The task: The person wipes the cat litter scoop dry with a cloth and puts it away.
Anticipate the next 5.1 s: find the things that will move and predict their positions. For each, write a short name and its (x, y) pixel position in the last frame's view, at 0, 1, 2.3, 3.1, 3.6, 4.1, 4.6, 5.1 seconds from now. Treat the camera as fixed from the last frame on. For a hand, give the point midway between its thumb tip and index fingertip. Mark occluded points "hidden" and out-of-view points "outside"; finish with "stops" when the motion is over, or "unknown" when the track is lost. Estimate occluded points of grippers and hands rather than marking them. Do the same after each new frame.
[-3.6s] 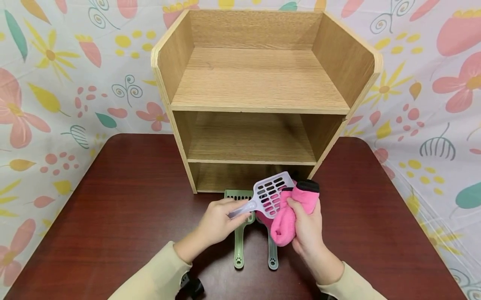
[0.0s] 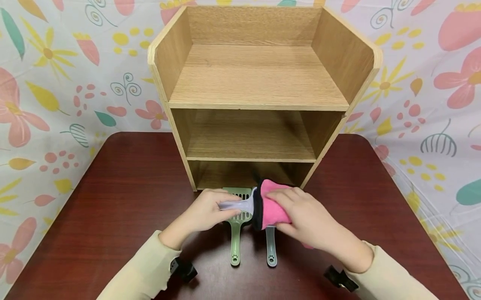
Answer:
lavender litter scoop: (251, 205) (255, 207) (258, 208) (263, 199) (274, 200) (268, 198) (262, 192) (248, 181)
gray-blue litter scoop: (270, 231) (270, 231) (270, 231) (260, 224) (247, 224) stops
pink cloth with black trim: (277, 207) (281, 207) (289, 203) (303, 212) (302, 213) (301, 214) (303, 208) (306, 210)
left hand: (249, 207) (251, 210) (249, 209) (246, 203) (255, 204) (251, 201) (240, 196) (221, 186)
right hand: (276, 209) (281, 208) (288, 208) (307, 191) unknown

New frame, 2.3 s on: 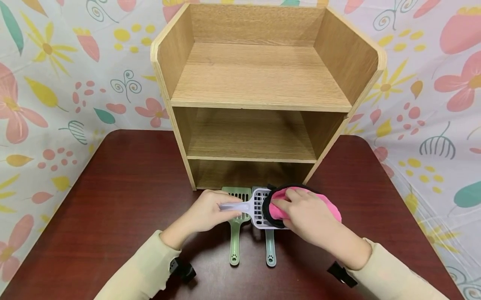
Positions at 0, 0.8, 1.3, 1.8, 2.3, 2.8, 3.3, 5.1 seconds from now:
lavender litter scoop: (259, 208) (263, 199) (275, 200) (269, 199) (262, 192) (249, 180) (237, 155) (203, 72)
gray-blue litter scoop: (269, 232) (261, 224) (248, 224) stops
pink cloth with black trim: (289, 203) (303, 212) (302, 213) (302, 214) (303, 209) (306, 210) (305, 213) (304, 218)
left hand: (249, 208) (246, 203) (255, 204) (251, 201) (240, 195) (222, 185) (205, 166) (203, 96)
right hand: (288, 209) (308, 191) unknown

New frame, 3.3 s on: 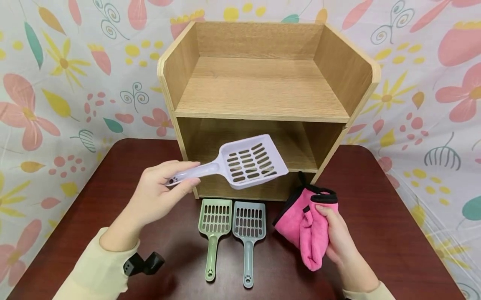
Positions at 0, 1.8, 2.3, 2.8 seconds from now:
lavender litter scoop: (238, 163) (208, 85) (210, 86) (209, 81)
left hand: (206, 174) (205, 107) (220, 119) (215, 112)

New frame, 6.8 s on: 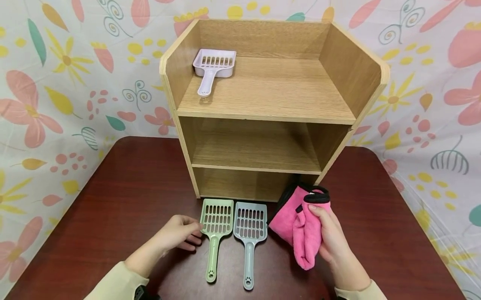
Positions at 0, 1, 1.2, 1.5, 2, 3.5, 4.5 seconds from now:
green litter scoop: (216, 227) (218, 225) (217, 225) (214, 225) (212, 222) (258, 212) (260, 208)
pink cloth with black trim: (301, 223) (309, 223) (310, 223) (310, 224) (311, 224) (291, 221) (294, 208)
left hand: (210, 225) (222, 241) (224, 242) (219, 244) (210, 240) (249, 215) (245, 210)
right hand: (316, 201) (325, 203) (325, 203) (321, 203) (323, 203) (293, 193) (299, 195)

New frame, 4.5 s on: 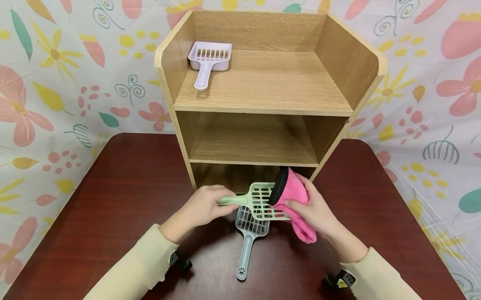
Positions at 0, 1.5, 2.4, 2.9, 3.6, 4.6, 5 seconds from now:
green litter scoop: (259, 202) (266, 211) (265, 209) (260, 202) (261, 203) (260, 203) (254, 206)
pink cloth with black trim: (292, 201) (283, 194) (286, 192) (293, 198) (297, 211) (296, 198) (276, 197)
right hand: (296, 187) (294, 195) (295, 194) (295, 189) (298, 199) (295, 190) (278, 205)

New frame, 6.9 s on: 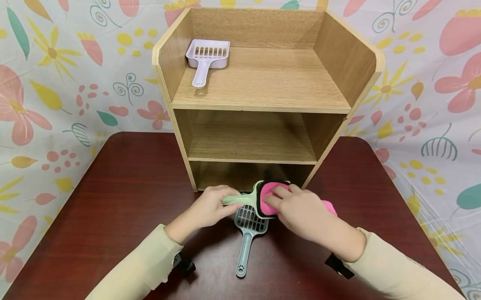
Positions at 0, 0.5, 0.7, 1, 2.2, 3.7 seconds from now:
green litter scoop: (256, 199) (256, 193) (254, 191) (257, 188) (259, 189) (263, 199)
pink cloth with black trim: (278, 197) (286, 194) (296, 195) (299, 203) (301, 192) (295, 220)
left hand: (248, 202) (246, 199) (239, 196) (242, 195) (248, 197) (242, 206)
right hand: (283, 202) (292, 200) (300, 195) (301, 197) (296, 195) (303, 190)

